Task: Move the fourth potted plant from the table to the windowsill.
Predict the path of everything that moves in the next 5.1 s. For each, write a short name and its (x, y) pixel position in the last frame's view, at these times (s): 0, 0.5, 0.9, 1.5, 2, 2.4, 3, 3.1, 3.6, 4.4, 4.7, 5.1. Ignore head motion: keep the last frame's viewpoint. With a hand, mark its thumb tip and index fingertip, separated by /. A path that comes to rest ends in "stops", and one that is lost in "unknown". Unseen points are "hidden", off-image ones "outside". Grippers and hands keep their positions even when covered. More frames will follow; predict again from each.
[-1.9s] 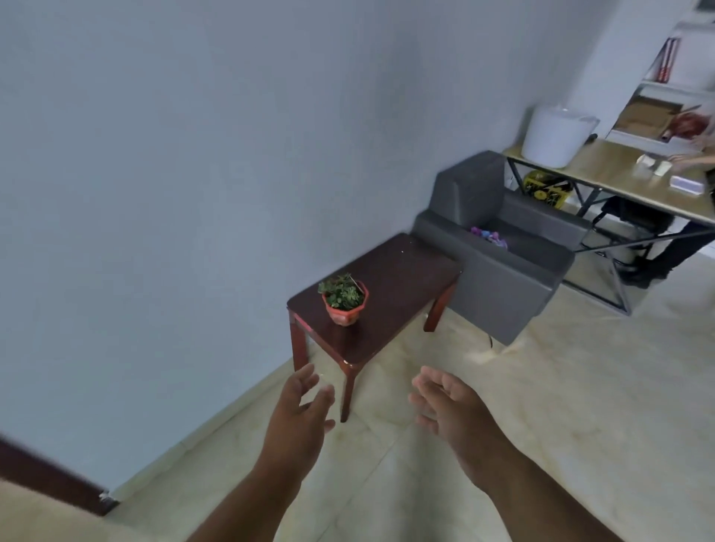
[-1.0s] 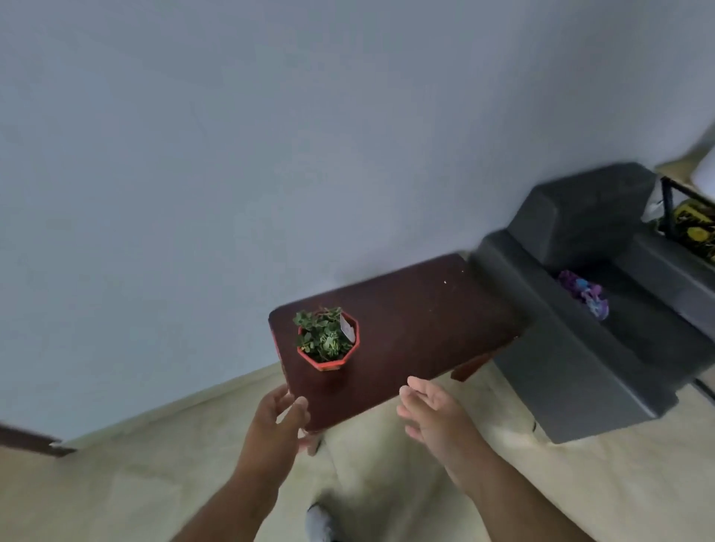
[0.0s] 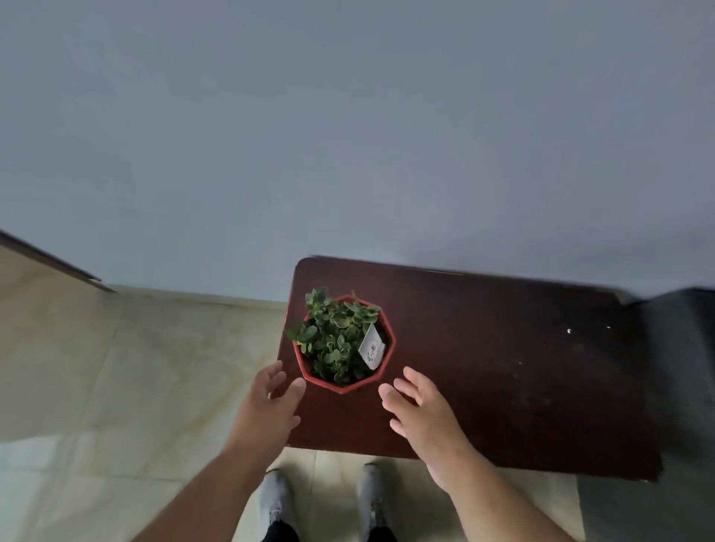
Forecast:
succulent in red octagonal pot: (342, 343) (343, 341) (345, 344) (228, 350) hidden hidden hidden hidden hidden hidden outside outside
left hand: (301, 379)/(282, 359) (312, 369)/(307, 349) (313, 370)/(309, 347) (162, 435)/(154, 386) unknown
right hand: (383, 388)/(404, 365) (369, 374)/(374, 338) (373, 379)/(373, 343) (296, 395)/(277, 337) unknown

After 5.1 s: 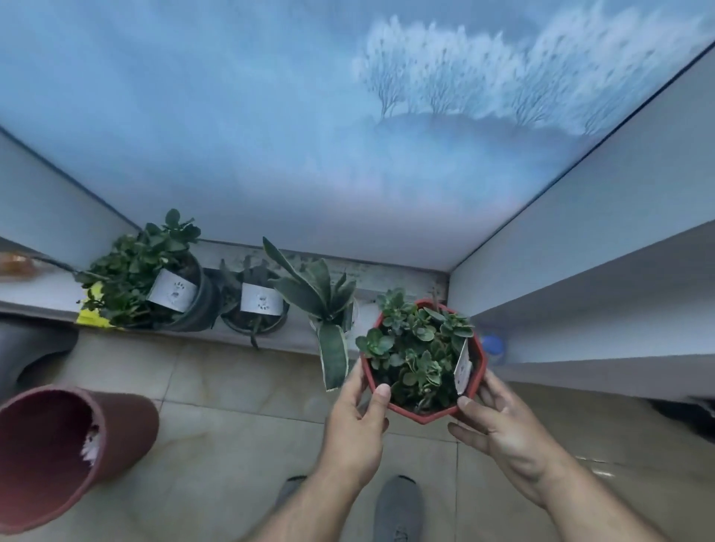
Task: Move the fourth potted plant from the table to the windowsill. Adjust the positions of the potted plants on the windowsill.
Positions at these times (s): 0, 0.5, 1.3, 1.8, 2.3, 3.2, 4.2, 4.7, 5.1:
succulent in red octagonal pot: (422, 360) (405, 337) (406, 326) stops
white plant label card: (172, 291) (172, 291) (172, 291) (172, 291) (172, 291) (179, 288) (146, 307) (142, 306) (137, 309)
left hand: (382, 385)/(368, 351) (378, 364)/(369, 340) (388, 360)/(366, 339) (230, 439)/(226, 409) (60, 432)/(56, 404) (119, 314)/(125, 303) (108, 301)/(113, 284) (108, 301)/(113, 281) (181, 348)/(187, 347)
right hand: (456, 403)/(458, 357) (432, 366)/(431, 335) (436, 359)/(433, 346) (352, 394)/(350, 378) (202, 361)/(211, 345) (204, 285)/(197, 298) (189, 307)/(182, 316) (188, 309)/(188, 313) (230, 313)/(229, 320)

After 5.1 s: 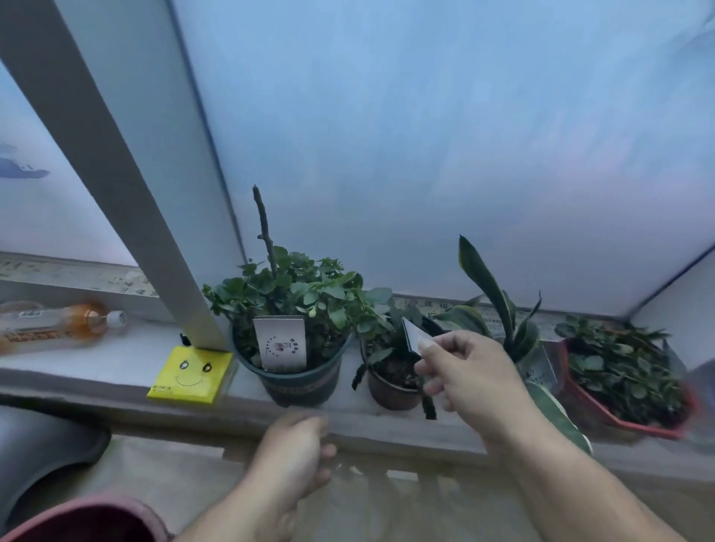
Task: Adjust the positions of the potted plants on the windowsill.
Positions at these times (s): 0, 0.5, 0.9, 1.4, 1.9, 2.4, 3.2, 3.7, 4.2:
snake plant in pale pot: (508, 352) (508, 352) (508, 352) (508, 352) (508, 352) (508, 352) (508, 352) (508, 371) (509, 370)
white plant label card: (417, 338) (423, 343) (419, 348) (414, 354) stops
left hand: (316, 419)/(321, 418) (393, 369)/(378, 366) (369, 362)/(377, 364) (364, 356)/(383, 354) (375, 365)/(368, 365) (380, 368)/(384, 364) (513, 401)/(510, 392) (489, 378)/(470, 363) (494, 365)/(490, 361)
right hand: (419, 341)/(415, 353) (447, 361)/(442, 388) (437, 374)/(437, 385) (445, 369)/(438, 374) (441, 373)/(432, 378) (442, 367)/(430, 381) (628, 417)/(620, 418) (543, 383)/(517, 389) (551, 369)/(515, 376)

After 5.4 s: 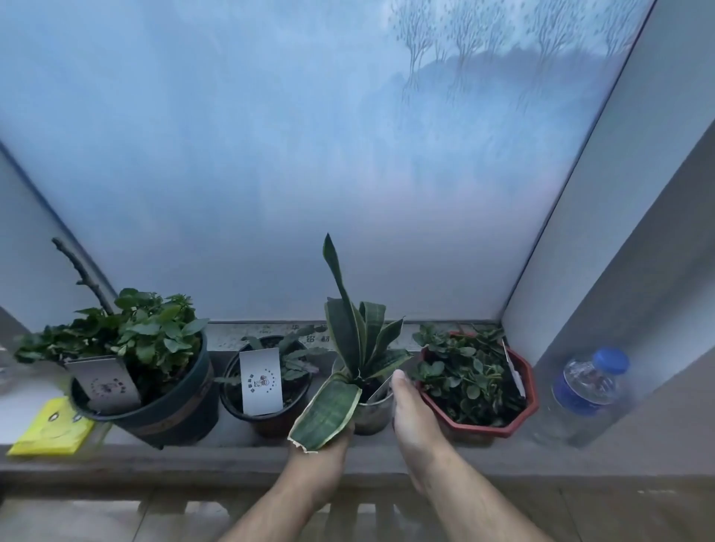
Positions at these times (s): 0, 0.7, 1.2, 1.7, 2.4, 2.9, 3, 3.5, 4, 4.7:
left hand: (354, 419)/(352, 409) (359, 426)/(360, 414) (355, 435)/(358, 399) (410, 454)/(405, 416) (438, 406)/(427, 386) (439, 401)/(439, 402) (450, 409)/(445, 415) (441, 405)/(440, 400) (442, 405)/(446, 397) (451, 410)/(441, 410)
right hand: (396, 361)/(396, 364) (398, 367)/(373, 380) (407, 378)/(380, 393) (530, 370)/(522, 395) (515, 430)/(508, 435) (507, 428)/(500, 434) (516, 414)/(507, 423) (505, 426)/(495, 424) (501, 429)/(493, 432) (520, 418)/(523, 428)

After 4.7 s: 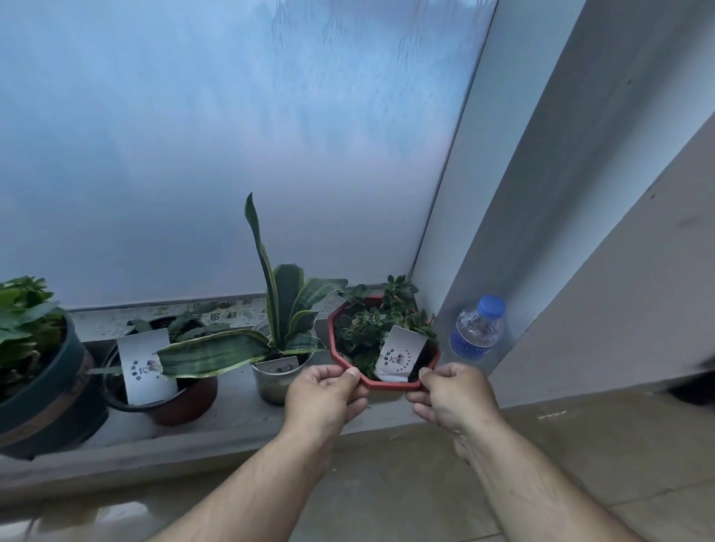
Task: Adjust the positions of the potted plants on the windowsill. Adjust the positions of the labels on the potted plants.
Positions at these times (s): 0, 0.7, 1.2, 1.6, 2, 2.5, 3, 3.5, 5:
left hand: (357, 371)/(349, 372) (338, 349)/(342, 356) (1, 362)/(6, 356) outside outside outside outside outside (78, 410)/(94, 362)
right hand: (421, 369)/(422, 378) (394, 344)/(393, 354) (138, 334)/(133, 340) (50, 436)/(46, 438) (22, 436)/(16, 419) outside outside outside (160, 363)/(171, 312)

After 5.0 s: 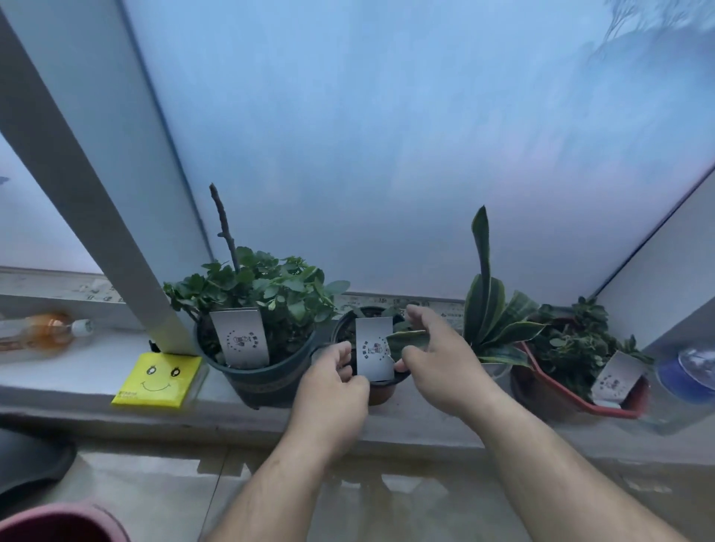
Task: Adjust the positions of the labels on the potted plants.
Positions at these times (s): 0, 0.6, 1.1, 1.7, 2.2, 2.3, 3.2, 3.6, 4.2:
white plant label card: (374, 349) (376, 348) (375, 347) (379, 348) (376, 349) (375, 350) (389, 344) stops
left hand: (356, 375)/(353, 337) (372, 373)/(363, 325) (368, 375)/(362, 329) (371, 378)/(366, 332) (365, 384)/(362, 336) (362, 383)/(361, 334) (397, 340)/(401, 313) (483, 418)/(480, 366) (473, 405)/(471, 352)
right hand: (409, 347)/(407, 303) (416, 343)/(406, 309) (412, 351)/(397, 334) (411, 361)/(382, 354) (405, 367)/(374, 358) (405, 369)/(373, 359) (458, 369)/(441, 353) (514, 393)/(499, 381) (505, 397)/(491, 361)

